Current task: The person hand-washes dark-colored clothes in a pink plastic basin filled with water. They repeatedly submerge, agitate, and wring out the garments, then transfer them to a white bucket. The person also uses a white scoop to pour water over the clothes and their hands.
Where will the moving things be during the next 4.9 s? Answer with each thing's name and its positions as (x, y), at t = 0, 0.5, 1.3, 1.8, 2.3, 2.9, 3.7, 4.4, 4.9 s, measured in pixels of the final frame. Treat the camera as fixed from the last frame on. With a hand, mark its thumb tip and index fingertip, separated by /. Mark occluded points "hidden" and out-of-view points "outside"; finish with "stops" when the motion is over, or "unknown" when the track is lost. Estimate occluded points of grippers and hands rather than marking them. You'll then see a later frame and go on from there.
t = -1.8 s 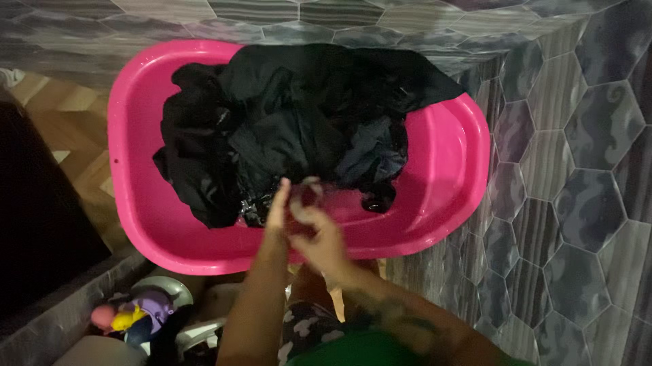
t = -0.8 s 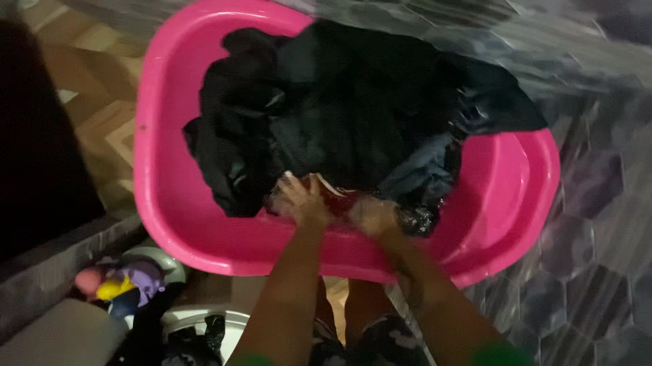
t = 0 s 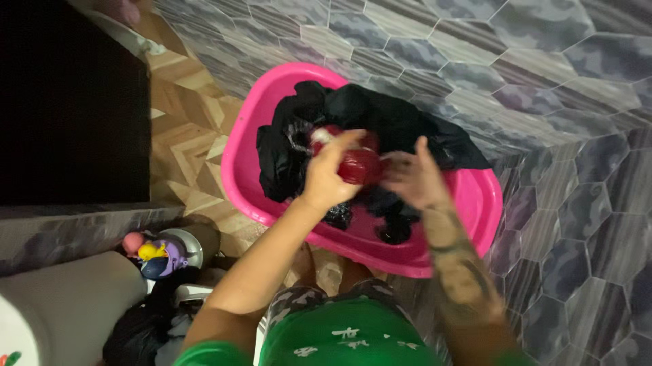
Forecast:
dark red garment with white trim: (354, 161) (305, 155) (319, 150) (209, 282) (142, 336) stops
long black garment: (438, 142) (438, 142) (438, 142) (438, 142) (438, 142) (438, 142) (431, 188) (488, 198) (398, 187)
left hand: (361, 167)/(354, 141) (260, 144)/(279, 133) (284, 119)/(289, 111) (149, 361)/(128, 351) (164, 318)/(139, 290) (284, 192)/(283, 171) (372, 193)/(375, 143) (360, 200)/(365, 164) (340, 227)/(336, 206)
right hand: (425, 139)/(387, 157) (337, 128)/(327, 124) (307, 144)/(311, 134) (177, 264)/(182, 259) (182, 254)/(172, 244) (327, 205)/(346, 201) (470, 207)/(489, 174) (593, 253)/(613, 240) (367, 231)/(392, 190)

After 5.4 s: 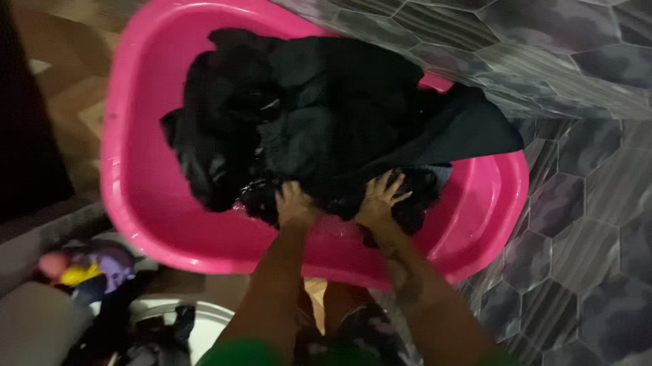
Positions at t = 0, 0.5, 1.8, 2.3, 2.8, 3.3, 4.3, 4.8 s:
long black garment: (377, 168) (385, 161) (316, 100) (370, 87) (312, 70) (335, 50) (115, 357) outside
left hand: (314, 202)/(304, 190) (308, 284)/(302, 280) unknown
right hand: (354, 209)/(374, 171) (357, 209)/(417, 163) (451, 260)/(393, 190) (428, 204)/(320, 125) (412, 198)/(369, 105) (403, 128)/(323, 106) outside (154, 239)/(154, 211)

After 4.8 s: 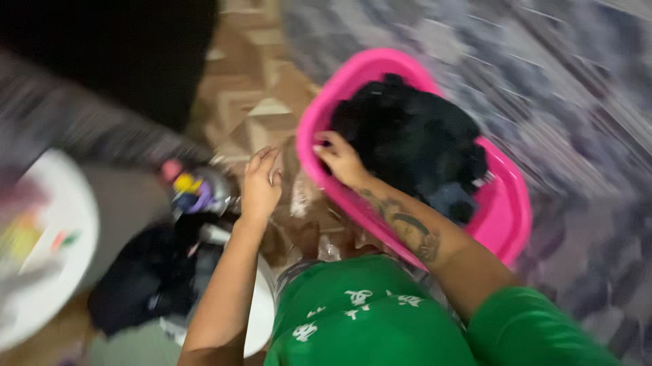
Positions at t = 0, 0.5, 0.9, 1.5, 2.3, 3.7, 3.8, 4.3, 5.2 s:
black garment: hidden (415, 148) (458, 156) (412, 209) (378, 191) (398, 197) (388, 190) (377, 186) (543, 74)
left hand: (277, 175)/(278, 150) (378, 167)/(385, 149) (417, 177)/(420, 131) (374, 194)/(378, 172) (365, 175)/(364, 158) (384, 186)/(372, 154) (377, 197)/(372, 159) (360, 183)/(368, 156) outside
right hand: (319, 152)/(321, 140) (429, 171)/(437, 158) (494, 175)/(492, 163) (452, 230)/(456, 225) (368, 201)/(384, 206) (410, 227)/(431, 200) (393, 226)/(416, 195) (374, 209)/(400, 189) (435, 144)/(442, 132)

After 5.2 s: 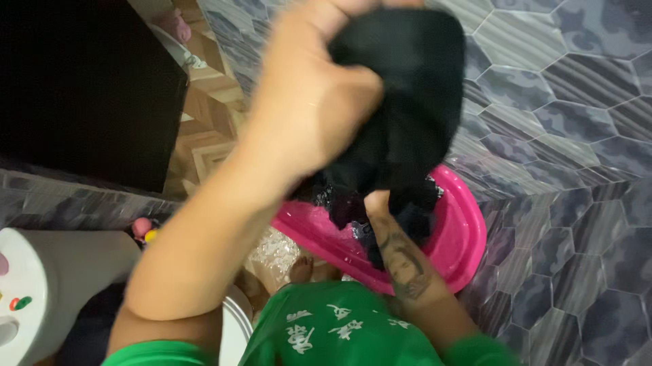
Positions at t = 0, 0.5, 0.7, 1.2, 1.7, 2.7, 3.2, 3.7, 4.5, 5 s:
black garment: (397, 102) (384, 98) (368, 107) (389, 137) (394, 118) (367, 97) (369, 119) (386, 132) (175, 291) (105, 318)
left hand: (353, 91)/(365, 45) (343, 180)/(302, 85) (395, 154)/(332, 87) (371, 141)/(392, 103) (389, 169)/(383, 114) (382, 110)/(372, 88) (376, 111)/(369, 107) (373, 130)/(364, 116) outside/(91, 354) outside
right hand: (363, 170)/(372, 158) (417, 84)/(400, 71) (386, 88)/(368, 74) (479, 153)/(433, 155) (406, 108)/(402, 102) (408, 131)/(382, 119) (383, 191)/(378, 168) (370, 208)/(364, 187) (130, 270)/(135, 281) (105, 350)/(106, 324)

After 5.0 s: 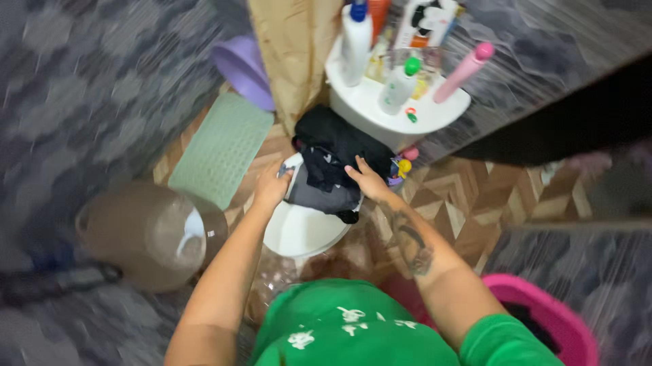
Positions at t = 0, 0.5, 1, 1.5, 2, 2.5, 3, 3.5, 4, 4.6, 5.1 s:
white plastic scoop: (193, 227) (193, 227) (193, 227) (193, 227) (193, 227) (193, 227) (193, 227) (199, 225) (166, 243) (149, 276) outside
left hand: (291, 172)/(280, 158) (213, 246)/(193, 227) (101, 286)/(67, 271) (78, 275)/(32, 271) (109, 276)/(68, 297) (163, 260)/(150, 279) (189, 239)/(179, 252) (195, 238)/(192, 249) (199, 244)/(190, 257) (191, 256)/(187, 277) (304, 314)/(317, 338)
right hand: (349, 164)/(359, 155) (266, 187)/(267, 175) (139, 209)/(138, 203) (60, 208)/(52, 209) (47, 235)/(45, 245) (108, 239)/(114, 251) (167, 225)/(170, 233) (187, 221)/(186, 226) (185, 234)/(184, 229) (152, 245)/(156, 245) outside

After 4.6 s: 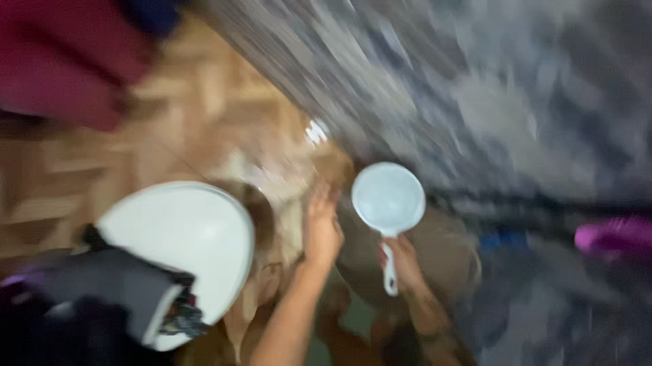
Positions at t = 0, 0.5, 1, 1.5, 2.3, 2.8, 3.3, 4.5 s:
white plastic scoop: (388, 200) outside (299, 102) (386, 174) (366, 202) (343, 127) outside (395, 209)
left hand: (329, 219)/(335, 192) (83, 105)/(49, 56) (6, 43)/outside (342, 195)/(349, 177) (344, 212)/(354, 189) (303, 155)/(304, 123) outside (342, 204)/(347, 177)
right hand: (385, 240)/(381, 238) outside/(95, 10) outside (369, 230)/(374, 225) (363, 229)/(363, 227) (337, 195)/(340, 185) outside (378, 240)/(383, 231)

